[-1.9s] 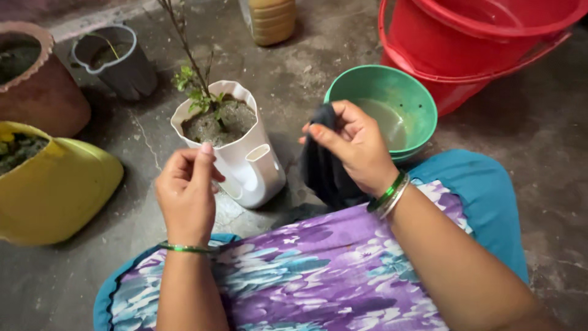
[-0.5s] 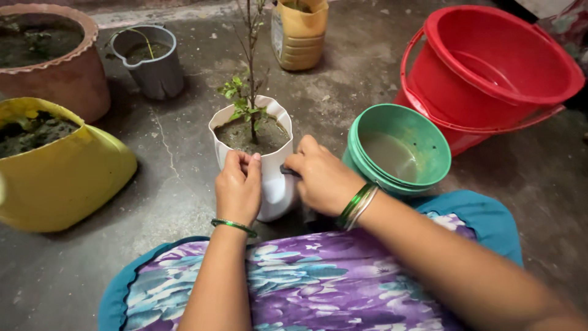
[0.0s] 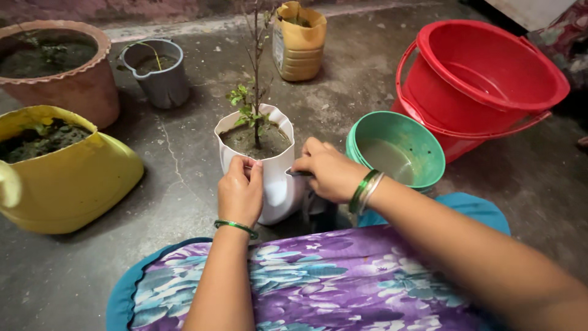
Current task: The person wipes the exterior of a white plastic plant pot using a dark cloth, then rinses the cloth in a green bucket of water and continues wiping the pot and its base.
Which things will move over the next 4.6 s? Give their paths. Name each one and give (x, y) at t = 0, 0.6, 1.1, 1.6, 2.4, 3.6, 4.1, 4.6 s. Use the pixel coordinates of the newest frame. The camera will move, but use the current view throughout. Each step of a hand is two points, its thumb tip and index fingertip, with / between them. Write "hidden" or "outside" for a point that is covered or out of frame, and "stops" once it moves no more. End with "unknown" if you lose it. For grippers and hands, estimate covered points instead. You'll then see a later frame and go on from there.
dark cloth: (317, 202) (333, 184) (356, 195) (256, 221) (263, 188) (274, 180) (270, 170) (265, 204)
white plastic pot with plant: (261, 164) (266, 161) (280, 150) (280, 150) (273, 148) (272, 156) (270, 150) (275, 161)
left hand: (258, 162)/(253, 166) (267, 157)/(262, 162) (337, 213)/(335, 211) (203, 212)/(212, 210) (275, 199)/(285, 179) (271, 186)/(264, 171) (267, 185)/(279, 166) (252, 215)/(264, 198)
right hand: (310, 178)/(291, 169) (338, 172)/(326, 153) (380, 178)/(378, 158) (333, 213)/(323, 206) (311, 192)/(307, 158) (306, 174)/(303, 148) (306, 177)/(299, 151) (309, 178)/(301, 153)

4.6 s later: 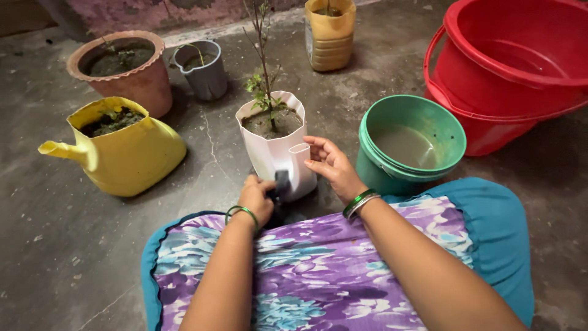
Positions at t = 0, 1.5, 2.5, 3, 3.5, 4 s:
dark cloth: (277, 188) (272, 192) (276, 191) (280, 205) (294, 208) (295, 186)
white plastic pot with plant: (277, 147) (279, 137) (279, 133) (282, 135) (285, 134) (275, 130)
left hand: (264, 198)/(277, 183) (257, 155)/(250, 147) (253, 132)/(262, 134) (253, 157)/(256, 155) (272, 181)/(266, 183) (285, 168)/(279, 155)
right hand: (309, 163)/(304, 140) (289, 159)/(299, 152) (290, 163)/(302, 154) (288, 162)/(299, 150) (290, 169)/(302, 141) (301, 181)/(300, 178)

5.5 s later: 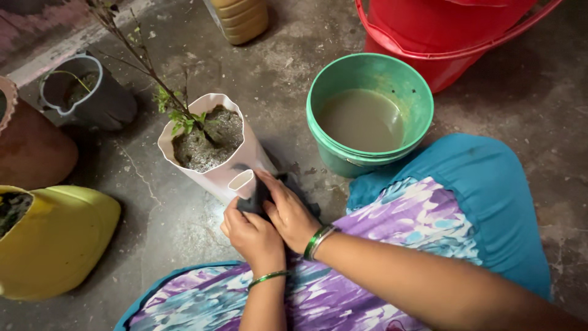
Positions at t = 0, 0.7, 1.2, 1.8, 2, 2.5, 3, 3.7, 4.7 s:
dark cloth: (260, 198) (245, 177) (258, 194) (249, 178) (265, 184) (253, 202) (277, 204) (238, 145) (272, 187)
left hand: (249, 210)/(241, 198) (236, 193)/(234, 176) (249, 212)/(245, 192) (247, 201)/(238, 177) (258, 211)/(234, 183) (260, 222)/(245, 201) (270, 232)/(269, 234) (162, 171)/(137, 163) (170, 184)/(159, 173)
right hand: (268, 203)/(265, 174) (258, 182)/(252, 166) (265, 206)/(268, 180) (263, 194)/(260, 173) (265, 210)/(257, 184) (263, 226)/(248, 204) (282, 225)/(275, 219) (236, 152)/(246, 91) (266, 178)/(266, 172)

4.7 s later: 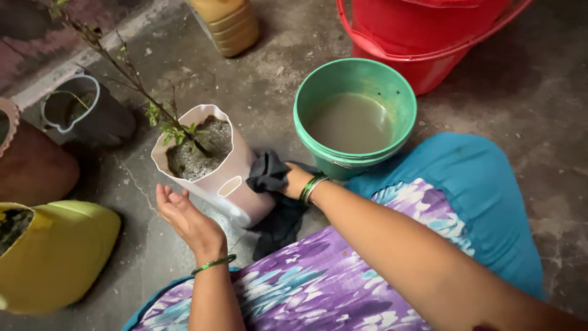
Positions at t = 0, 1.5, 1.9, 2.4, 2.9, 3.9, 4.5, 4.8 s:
dark cloth: (272, 193) (273, 149) (284, 164) (290, 194) (267, 146) (270, 152) (291, 188) (283, 206)
left hand: (171, 196)/(160, 186) (207, 167)/(164, 168) (204, 170)/(161, 169) (198, 170)/(156, 162) (205, 172)/(164, 160) (208, 173)/(166, 162) (204, 169)/(159, 163) (203, 166)/(160, 163)
right hand: (266, 185)/(266, 179) (254, 133)/(239, 137) (268, 149)/(253, 151) (262, 199)/(264, 180) (243, 135)/(236, 112) (255, 135)/(240, 132) (274, 173)/(268, 164) (259, 205)/(267, 178)

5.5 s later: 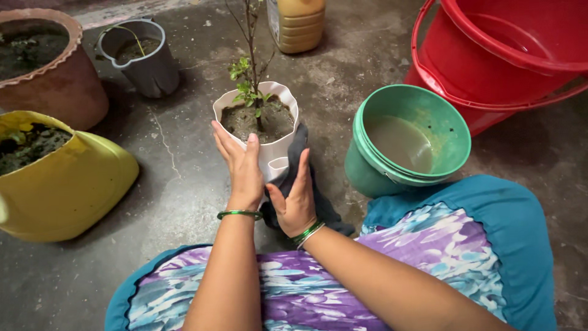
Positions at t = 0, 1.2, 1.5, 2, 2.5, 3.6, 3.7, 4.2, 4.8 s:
dark cloth: (301, 179) (286, 191) (305, 211) (294, 222) (224, 213) (284, 171) (297, 169) (302, 180) (275, 212)
white plastic pot with plant: (261, 136) (261, 149) (263, 151) (262, 146) (264, 156) (275, 149) (276, 147) (276, 149) (278, 153)
left hand: (254, 136)/(213, 121) (225, 144)/(220, 124) (231, 147)/(219, 126) (268, 205)/(259, 201) (211, 196)/(202, 200) (289, 206)/(285, 190) (285, 192)/(286, 185) (316, 209)/(311, 175) (262, 212)/(262, 188)
right hand: (268, 187)/(308, 153) (263, 179)/(311, 142) (268, 209)/(309, 169) (297, 197)/(307, 191) (299, 169)/(302, 158) (320, 172)/(321, 144) (320, 172)/(321, 145) (320, 172)/(324, 147) (315, 169)/(324, 146)

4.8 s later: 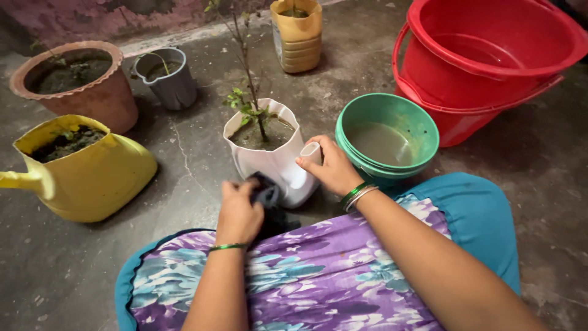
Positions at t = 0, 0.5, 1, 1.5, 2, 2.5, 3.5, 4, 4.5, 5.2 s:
dark cloth: (266, 202) (294, 222) (238, 186) (253, 179) (243, 172) (241, 184) (285, 207) (275, 174) (256, 165) (291, 202)
left hand: (255, 202)/(256, 181) (286, 227)/(276, 216) (222, 161)/(210, 174) (280, 168)/(262, 162) (229, 145)/(237, 137) (238, 161)/(240, 162) (301, 191)/(277, 201) (293, 169)/(256, 162) (242, 153)/(236, 148) (265, 182)/(264, 195)
right hand: (298, 162)/(307, 145) (291, 169)/(307, 160) (290, 169)/(303, 161) (289, 171)/(306, 163) (300, 177)/(310, 170) (300, 174)/(311, 168) (302, 167)/(314, 162) (301, 167)/(312, 164) (305, 171)/(313, 168) (301, 168)/(311, 162)

